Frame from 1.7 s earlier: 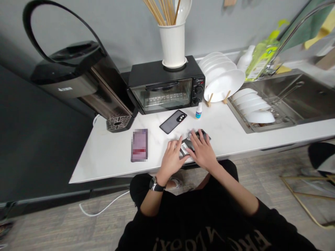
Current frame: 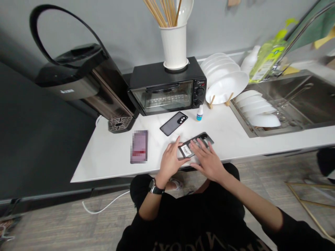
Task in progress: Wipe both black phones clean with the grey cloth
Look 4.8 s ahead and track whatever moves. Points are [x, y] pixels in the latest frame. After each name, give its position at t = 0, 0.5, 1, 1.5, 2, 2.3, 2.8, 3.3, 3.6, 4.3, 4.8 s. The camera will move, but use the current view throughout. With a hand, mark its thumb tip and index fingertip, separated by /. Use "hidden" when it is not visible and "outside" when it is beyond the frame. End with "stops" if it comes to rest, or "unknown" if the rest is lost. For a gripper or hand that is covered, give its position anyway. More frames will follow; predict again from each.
grey cloth: hidden hidden hidden hidden hidden hidden hidden [197, 134] [197, 147] [198, 135] [196, 136]
right hand: [190, 161]/[190, 142] [188, 162]/[188, 142] [190, 159]/[190, 142] [194, 155]/[195, 137] [197, 152]/[198, 135] [182, 164]/[182, 143] [180, 158]/[181, 139] [194, 151]/[199, 132] [192, 162]/[194, 140] [190, 153]/[197, 132] [188, 157]/[193, 134]

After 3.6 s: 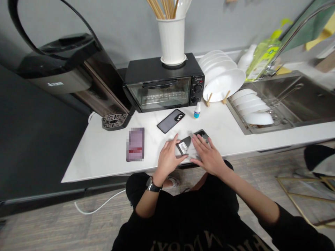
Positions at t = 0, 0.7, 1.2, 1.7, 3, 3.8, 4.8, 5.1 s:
grey cloth: [194, 145] [195, 134] [193, 134] [188, 138] [204, 134] [204, 134] [192, 143] [199, 134]
right hand: [189, 160]/[191, 138] [187, 151]/[194, 130] [185, 155]/[190, 132] [182, 156]/[186, 134] [193, 150]/[195, 133] [191, 152]/[190, 136] [187, 158]/[188, 137] [185, 157]/[187, 137]

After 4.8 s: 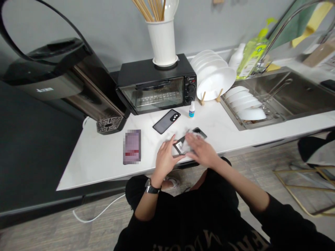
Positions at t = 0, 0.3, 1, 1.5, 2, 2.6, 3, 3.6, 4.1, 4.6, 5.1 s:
grey cloth: [188, 142] [195, 132] [186, 144] [189, 143] [179, 148] [187, 145] [195, 140] [181, 144] [199, 132] [182, 147] [204, 141]
right hand: [184, 157]/[184, 136] [182, 156]/[183, 136] [184, 157]/[185, 136] [186, 153]/[187, 135] [181, 161]/[179, 141] [187, 161]/[189, 138] [186, 160]/[189, 138] [183, 160]/[183, 138] [186, 154]/[187, 135] [189, 158]/[186, 141] [207, 149]/[200, 143]

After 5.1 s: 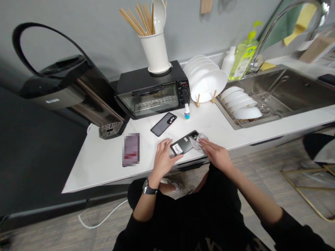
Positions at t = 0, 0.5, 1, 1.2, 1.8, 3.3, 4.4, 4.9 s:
black phone with white sticker: [185, 144] [182, 143] [185, 141] [182, 143] [179, 144] [171, 147] [174, 145] [179, 144]
grey cloth: [199, 142] [188, 132] [172, 150] [188, 132] [183, 133] [170, 133] [174, 130] [180, 137]
left hand: [180, 155]/[174, 140] [178, 151]/[176, 142] [176, 152]/[176, 145] [177, 150]/[178, 146] [176, 151]/[177, 148] [171, 155]/[173, 150] [170, 154]/[173, 148] [177, 147]/[178, 141]
right hand: [202, 150]/[196, 144] [187, 140]/[182, 138] [176, 149]/[175, 138] [181, 139]/[180, 133] [178, 139]/[176, 138] [168, 141]/[162, 136] [171, 137]/[167, 136] [187, 130]/[175, 138]

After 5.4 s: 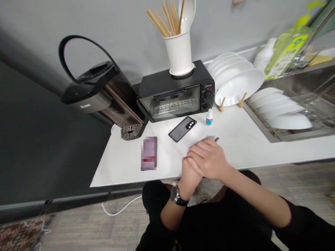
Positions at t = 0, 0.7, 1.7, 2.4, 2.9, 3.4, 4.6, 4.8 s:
black phone with white sticker: [209, 144] [197, 157] [201, 154] [217, 138] [216, 138] [221, 137] [212, 146] [213, 149]
grey cloth: [206, 140] [195, 150] [201, 147] [203, 140] [204, 135] [213, 133] [200, 153] [207, 144]
left hand: [200, 156]/[203, 158] [198, 154]/[200, 158] [199, 150]/[202, 156] [202, 150]/[204, 156] [202, 148]/[205, 152] unknown
right hand: [195, 147]/[195, 153] [193, 144]/[196, 148] [201, 138]/[200, 140] [204, 141]/[199, 139] [199, 143]/[198, 143] [203, 143]/[199, 139] [200, 158]/[195, 147] [201, 155]/[197, 145]

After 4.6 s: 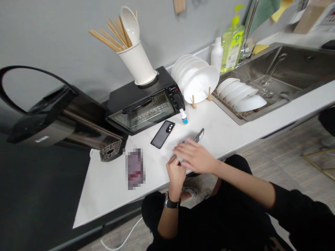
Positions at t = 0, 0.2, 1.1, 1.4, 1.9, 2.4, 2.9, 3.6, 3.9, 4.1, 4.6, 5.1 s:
black phone with white sticker: [192, 143] [193, 145] [178, 157] [187, 148] [188, 139] [192, 131] [186, 142] [195, 154] [190, 154] [182, 155] [183, 162] [180, 160]
grey cloth: [181, 153] [186, 143] [186, 146] [191, 137] [189, 131] [182, 132] [186, 131] [180, 129] [192, 131] [178, 136] [182, 143] [186, 143]
left hand: [186, 155]/[188, 159] [185, 155]/[187, 157] [183, 152]/[184, 152] [194, 146]/[193, 143] [189, 144]/[188, 137] [184, 146]/[186, 147] [187, 148]/[188, 151] [196, 149]/[197, 151] [187, 147]/[183, 138] [184, 152]/[179, 141] [185, 164]/[182, 150] [177, 170]/[176, 150]
right hand: [182, 158]/[176, 149] [182, 155]/[178, 146] [188, 141]/[179, 148] [197, 129]/[188, 140] [193, 120]/[185, 136] [173, 146]/[172, 143] [179, 136]/[184, 138] [174, 130]/[180, 137] [177, 142]/[171, 132] [182, 160]/[173, 141] [185, 170]/[173, 152] [200, 151]/[189, 151]

